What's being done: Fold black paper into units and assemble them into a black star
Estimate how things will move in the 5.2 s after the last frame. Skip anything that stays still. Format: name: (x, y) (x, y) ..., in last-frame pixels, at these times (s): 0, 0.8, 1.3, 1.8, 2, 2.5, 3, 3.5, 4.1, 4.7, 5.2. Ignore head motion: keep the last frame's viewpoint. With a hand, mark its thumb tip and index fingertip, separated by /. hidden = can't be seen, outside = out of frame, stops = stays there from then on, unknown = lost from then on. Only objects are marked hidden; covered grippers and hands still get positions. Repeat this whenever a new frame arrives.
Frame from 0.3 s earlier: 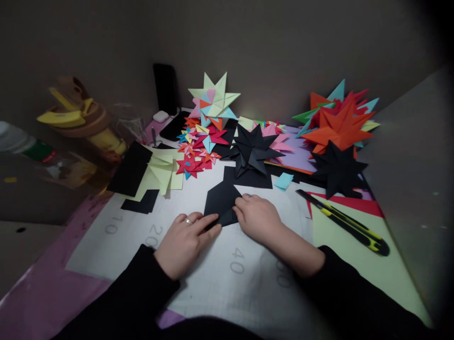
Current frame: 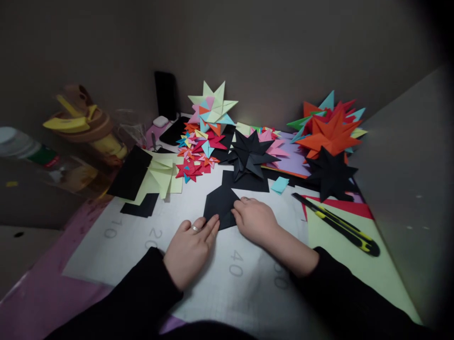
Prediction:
folded black paper: (222, 208) (225, 208) (220, 209) (214, 221) (214, 221) (209, 210) (210, 212) (218, 210) stops
left hand: (209, 235)/(219, 224) (204, 236)/(219, 222) (185, 219)/(205, 203) (193, 211)/(198, 192) (185, 215)/(201, 195) (195, 226)/(204, 220) (213, 237)/(214, 232) (216, 217)/(210, 220) (217, 207)/(211, 211) stops
right hand: (235, 210)/(238, 213) (254, 230)/(254, 211) (224, 264)/(221, 229) (233, 256)/(220, 230) (235, 252)/(222, 230) (234, 244)/(218, 226) (237, 234)/(228, 228) (242, 241)/(229, 232) (243, 242)/(230, 230) (244, 245)/(233, 235) (245, 245)/(233, 229)

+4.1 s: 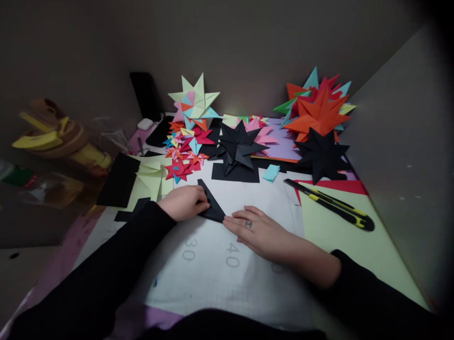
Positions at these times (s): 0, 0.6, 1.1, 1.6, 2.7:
right hand: (238, 235)/(224, 225) (238, 237)/(228, 230) (239, 237)/(227, 223) (238, 238)/(230, 229) (235, 246)/(227, 243)

